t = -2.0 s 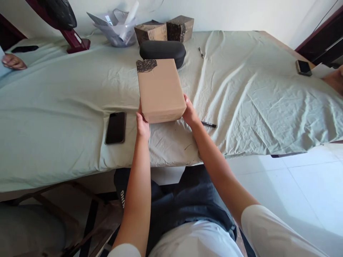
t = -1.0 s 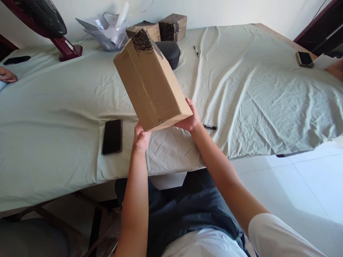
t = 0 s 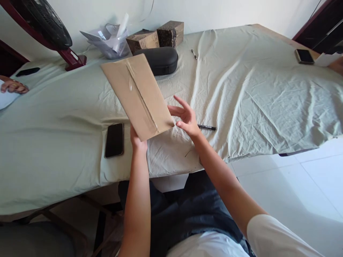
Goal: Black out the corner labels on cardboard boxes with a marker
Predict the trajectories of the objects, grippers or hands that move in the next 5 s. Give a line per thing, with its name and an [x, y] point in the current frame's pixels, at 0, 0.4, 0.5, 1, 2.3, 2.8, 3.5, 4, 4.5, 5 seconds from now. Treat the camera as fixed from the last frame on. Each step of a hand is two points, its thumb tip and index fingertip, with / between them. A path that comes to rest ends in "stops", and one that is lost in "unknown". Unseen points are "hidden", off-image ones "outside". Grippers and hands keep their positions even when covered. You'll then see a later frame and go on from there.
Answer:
cardboard box with a blacked-out corner: [138, 96] [144, 99] [148, 101] [146, 105] [143, 110] [148, 103] [152, 104] [153, 104] [154, 107] [150, 111]
black marker pen: [207, 128] [207, 128] [207, 128] [207, 128] [207, 128] [207, 128] [194, 124] [189, 123] [177, 121] [154, 118]
left hand: [132, 121]/[138, 116] [133, 121]/[134, 115] [135, 122]/[131, 116] [129, 127]/[122, 119] [124, 114]/[119, 101] [151, 128]/[142, 115] [152, 130]/[142, 113] [152, 130]/[143, 113] [150, 130]/[142, 113] [145, 132]/[144, 117]
right hand: [176, 126]/[170, 95] [168, 134]/[174, 91] [165, 137]/[180, 90] [162, 135]/[173, 93] [165, 135]/[161, 99] [167, 117]/[165, 99] [194, 124]/[192, 120] [205, 128]/[193, 116] [170, 107]/[170, 102] [149, 108]/[145, 105]

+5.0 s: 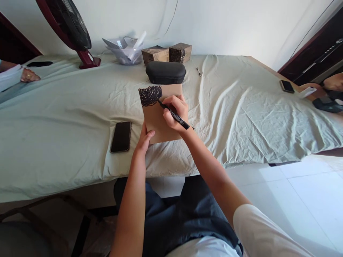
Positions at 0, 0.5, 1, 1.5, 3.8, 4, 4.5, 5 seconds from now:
black marker pen: [176, 116] [173, 114] [210, 130] [200, 136] [195, 128] stops
black smartphone: [121, 136] [121, 136] [121, 136] [121, 136] [122, 128] [119, 118] [158, 110] [139, 111]
left hand: [153, 131]/[152, 119] [153, 131]/[151, 117] [153, 130]/[147, 115] [154, 131]/[144, 114] [126, 124]/[111, 121] [126, 117]/[90, 103] [155, 113]/[122, 85] [137, 113]/[101, 89]
right hand: [164, 110]/[161, 107] [160, 108]/[159, 105] [207, 125]/[202, 119] [201, 139]/[196, 132] [170, 136]/[177, 110] stops

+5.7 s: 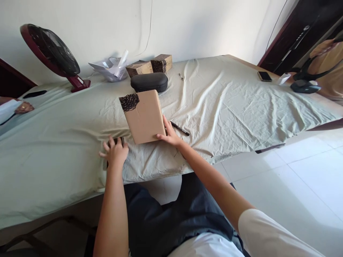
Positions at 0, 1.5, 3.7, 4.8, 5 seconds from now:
cardboard box with a blacked-out corner: [144, 116] [142, 130] [159, 134] [154, 147] [151, 149]
left hand: [128, 141]/[122, 137] [144, 137]/[152, 137] [149, 160]/[142, 155] [144, 176]/[129, 149] [147, 168]/[126, 148]
right hand: [156, 136]/[162, 115] [152, 154]/[150, 107] unknown

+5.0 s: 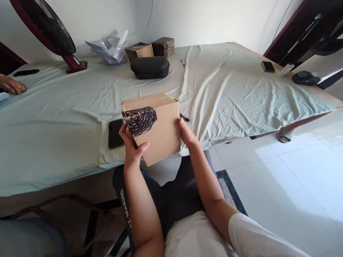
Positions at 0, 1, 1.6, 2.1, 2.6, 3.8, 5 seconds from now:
cardboard box with a blacked-out corner: [153, 127] [150, 127] [154, 126] [151, 121] [151, 121] [153, 126] [135, 128]
black marker pen: [184, 117] [175, 110] [187, 110] [155, 133] [153, 136] [190, 112] [175, 113]
left hand: [148, 143]/[128, 125] [141, 134]/[127, 125] [144, 131]/[130, 125] [145, 128]/[130, 125] [144, 129]/[130, 125] [142, 132]/[128, 125] [131, 147]/[109, 132]
right hand: [177, 117]/[165, 115] [178, 114]/[174, 104] [169, 98]/[171, 102] [146, 132]/[139, 128] [148, 137]/[141, 133] [183, 116]/[181, 106] [169, 113]/[170, 110]

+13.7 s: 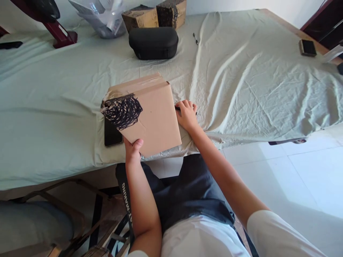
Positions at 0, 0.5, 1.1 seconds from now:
black marker pen: [185, 111] [193, 113] [193, 113]

